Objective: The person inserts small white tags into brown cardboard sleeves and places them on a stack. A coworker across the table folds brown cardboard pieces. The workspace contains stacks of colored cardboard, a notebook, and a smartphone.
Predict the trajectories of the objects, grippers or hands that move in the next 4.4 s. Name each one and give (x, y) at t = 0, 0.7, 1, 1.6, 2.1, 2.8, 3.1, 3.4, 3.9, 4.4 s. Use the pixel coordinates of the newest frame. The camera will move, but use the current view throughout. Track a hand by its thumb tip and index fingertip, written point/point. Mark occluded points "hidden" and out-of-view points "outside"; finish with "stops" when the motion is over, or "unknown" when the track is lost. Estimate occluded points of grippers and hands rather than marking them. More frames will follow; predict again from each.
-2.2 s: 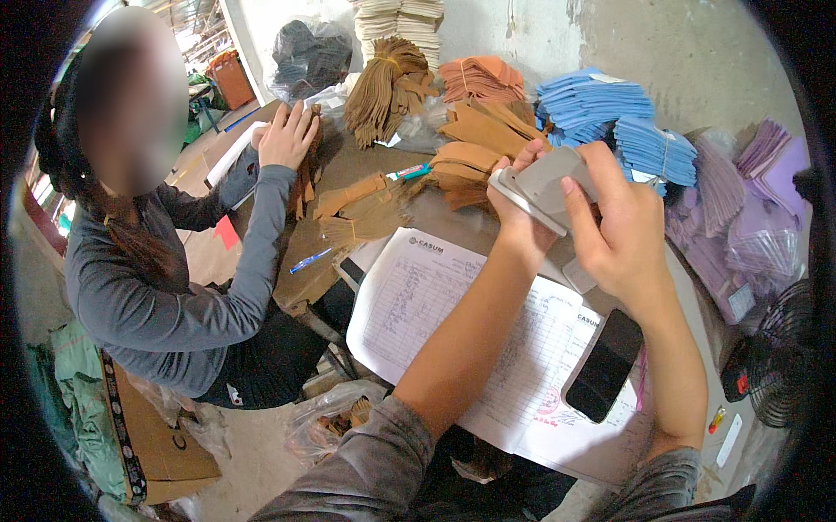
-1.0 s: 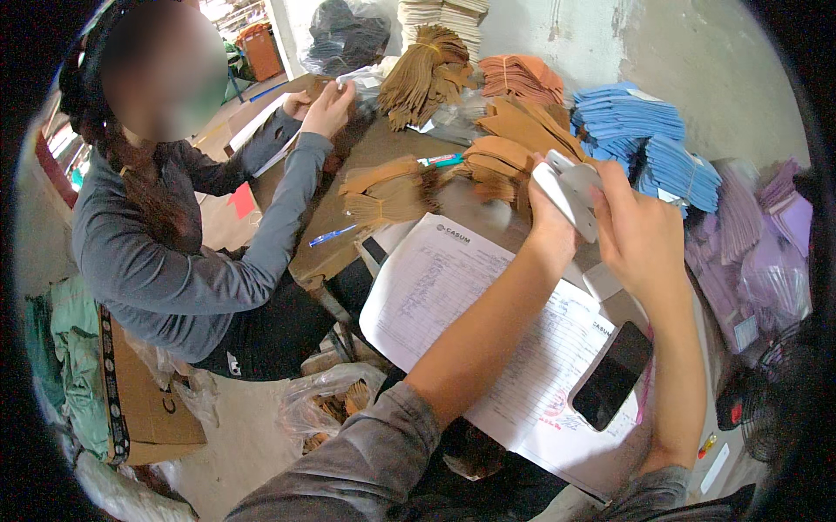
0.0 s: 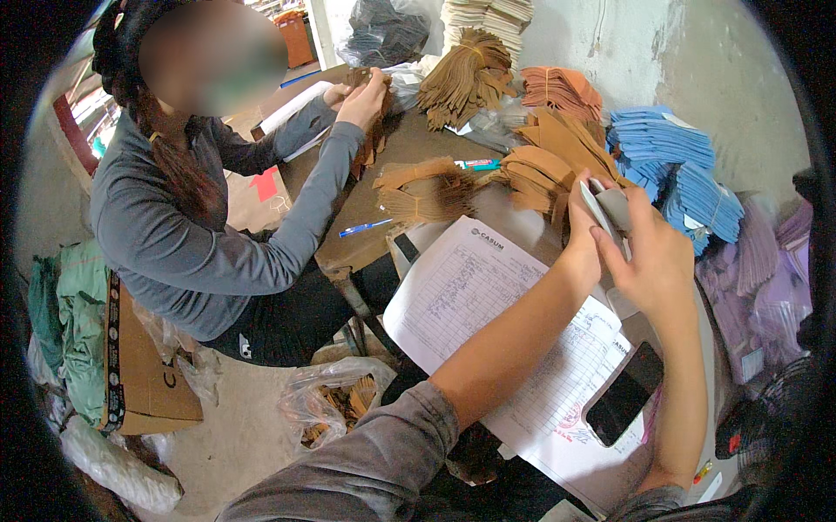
stack of grey-white tags: (606, 213) (636, 196) (640, 193) (658, 190) (670, 210) (672, 203) (666, 219) (661, 247) (656, 254) (660, 255)
left hand: (581, 168)/(603, 182) (608, 157)/(643, 162) (599, 160)/(637, 158) (596, 156)/(633, 158) (652, 188)/(655, 188) (656, 206)/(656, 193) (652, 214)/(652, 198) (646, 241)/(649, 226) (645, 237)/(649, 220) (654, 225)/(656, 216)
right hand: (611, 224)/(624, 196) (655, 197)/(666, 188) (658, 192)/(667, 170) (676, 182)/(669, 172) (680, 201)/(676, 194) (682, 205)/(682, 195) (670, 217)/(674, 208) (674, 247)/(684, 259) (665, 236)/(668, 219) (680, 233)/(684, 232)

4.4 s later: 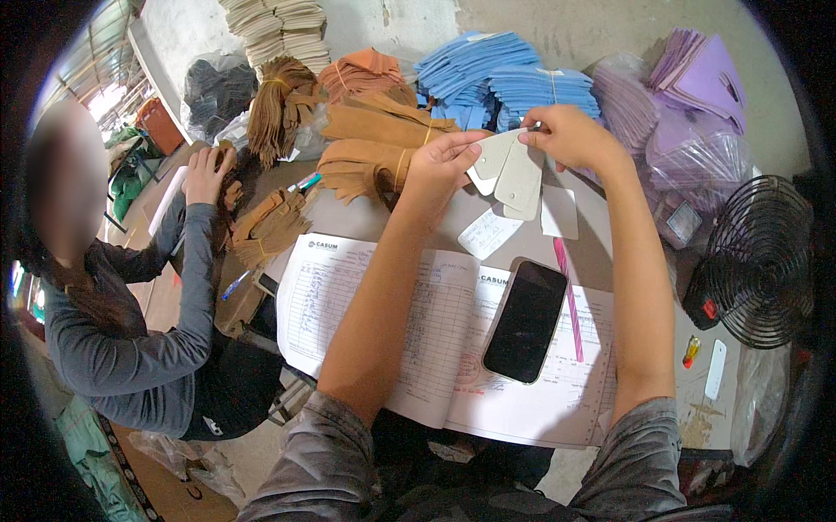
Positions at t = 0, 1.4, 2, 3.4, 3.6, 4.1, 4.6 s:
stack of grey-white tags: (509, 170) (501, 177) (517, 169) (527, 133) (528, 132) (525, 123) (521, 113)
left hand: (480, 146)/(485, 137) (490, 184)/(495, 146) (496, 184)/(501, 142) (504, 149)/(495, 129) (506, 151)/(496, 138) (497, 142)/(486, 126) (488, 134)/(475, 120)
right hand: (522, 138)/(530, 134) (518, 171)/(511, 158) (533, 176)/(509, 161) (550, 123)/(553, 112) (554, 117)/(558, 110) (555, 109)/(556, 110) (561, 101)/(566, 102)

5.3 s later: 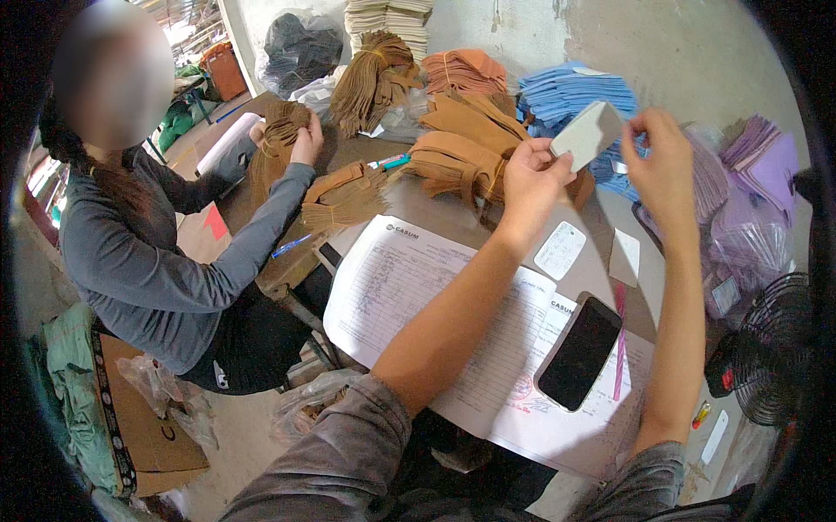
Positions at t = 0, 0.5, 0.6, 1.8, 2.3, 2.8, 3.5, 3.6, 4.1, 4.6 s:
stack of grey-white tags: (585, 136) (568, 131) (565, 131) (584, 135) (591, 149) (597, 165) stops
right hand: (629, 134)/(637, 131) (586, 149)/(591, 143) (587, 151)/(588, 145) outside (604, 196)/(586, 132) (619, 184)/(611, 144) (619, 183)/(604, 136) (618, 183)/(603, 136) (619, 181)/(602, 132) (618, 182)/(602, 129)

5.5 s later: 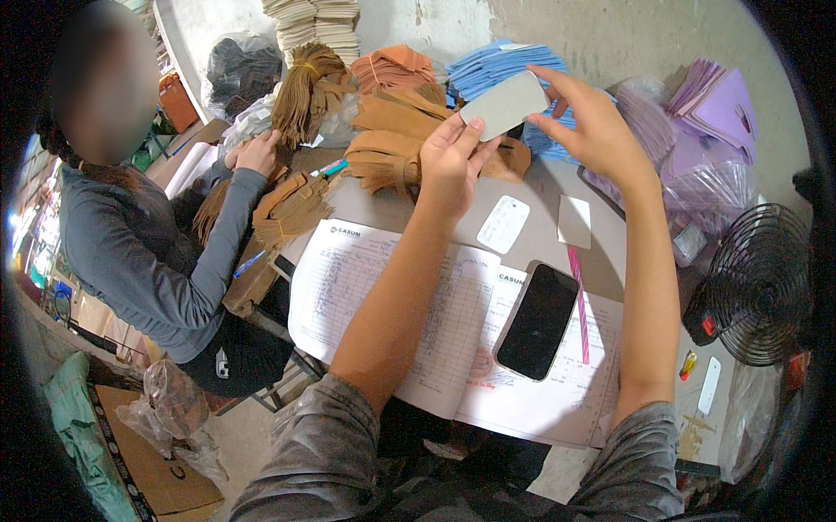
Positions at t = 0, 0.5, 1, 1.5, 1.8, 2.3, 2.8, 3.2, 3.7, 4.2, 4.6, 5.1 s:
stack of grey-white tags: (504, 106) (497, 107) (486, 104) (502, 113) (512, 119) (513, 118) (517, 119) (526, 124) (496, 107) (484, 103) (492, 110) (504, 110)
brown slotted sleeve piece: (511, 158) (511, 158) (496, 174) (493, 186) (495, 186) (498, 187) (549, 134) (501, 90) (512, 109) (532, 103) (532, 104) (513, 107)
left hand: (476, 121)/(482, 109) (468, 120)/(473, 110) (461, 120)/(464, 111) (475, 124)/(477, 113) (484, 127)/(484, 117) (486, 127)/(487, 118) (491, 129)/(494, 123) (497, 132)/(501, 126) (476, 126)/(479, 121) (463, 121)/(463, 113) (468, 122)/(468, 116) (480, 123)/(481, 122)
right hand: (534, 120)/(530, 67) (534, 125)/(530, 87) (513, 156)/(520, 149) (504, 177)/(506, 159) (506, 177)/(511, 167) (513, 168)/(512, 160) (560, 99)/(554, 95) (554, 80)/(549, 75) (545, 88)/(543, 82) (557, 87)/(559, 89) (550, 92)/(549, 98) (549, 87)/(544, 88)

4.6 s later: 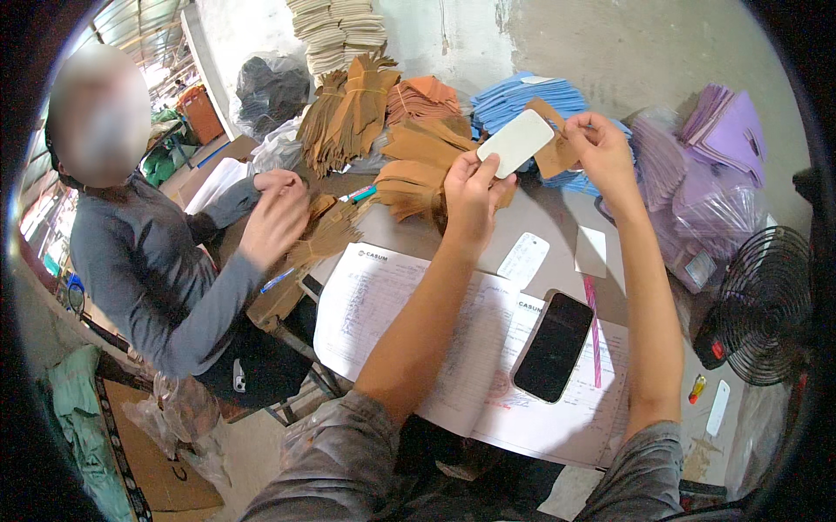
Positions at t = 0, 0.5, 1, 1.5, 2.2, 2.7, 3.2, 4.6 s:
stack of grey-white tags: (515, 144) (526, 143) (530, 141) (538, 142) (544, 148) (525, 161) (514, 161) (517, 162)
brown slotted sleeve piece: (553, 141) (548, 143) (552, 131) (556, 126) (543, 122) (514, 142) (509, 141) (504, 144)
left hand: (493, 156)/(492, 149) (503, 155)/(505, 155) (507, 153)/(508, 152) (515, 151)/(514, 152) (537, 166)/(535, 151) (520, 157)/(524, 147) (510, 153)/(508, 146) (514, 157)/(506, 153)
right hand: (569, 126)/(568, 132) (568, 121)/(564, 122) (573, 121)/(567, 117) (576, 118)/(568, 111) (573, 124)/(555, 110) (545, 146)/(527, 126) (534, 163)/(508, 135) (527, 148)/(507, 121)

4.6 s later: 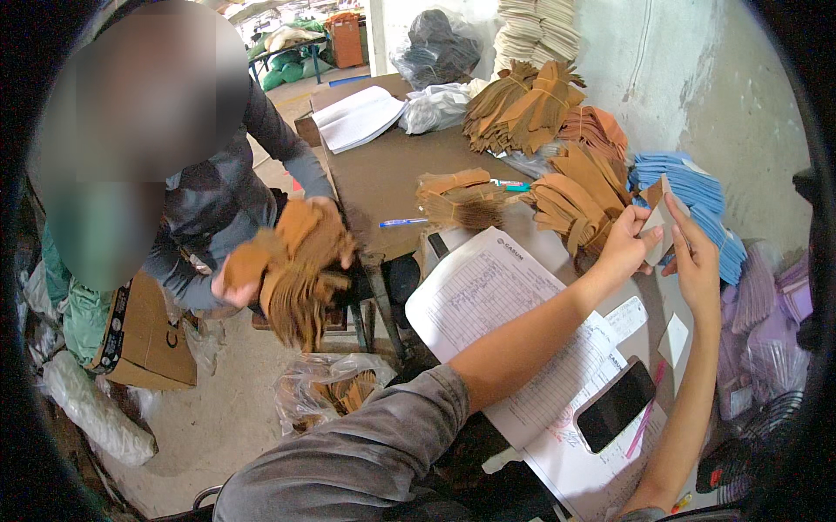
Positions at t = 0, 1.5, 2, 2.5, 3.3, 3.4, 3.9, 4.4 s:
stack of grey-white tags: (658, 232) (649, 247) (657, 247) (647, 251) (640, 251) (638, 250) (630, 243) (627, 239)
brown slotted sleeve piece: (658, 213) (665, 227) (663, 249) (658, 257) (650, 255) (648, 254) (642, 255) (637, 258)
left hand: (659, 227)/(652, 220) (652, 221)/(659, 223) (655, 234)/(660, 250) (648, 223)/(656, 236) (638, 215)/(652, 231) (636, 214)/(652, 228) (632, 208)/(646, 219) (624, 202)/(642, 210)
right hand: (677, 227)/(671, 195) (728, 219)/(711, 197) (692, 216)/(686, 223) (682, 220)/(680, 239) (675, 215)/(673, 233) (674, 212)/(671, 231) (661, 206)/(654, 226) (659, 202)/(647, 223)

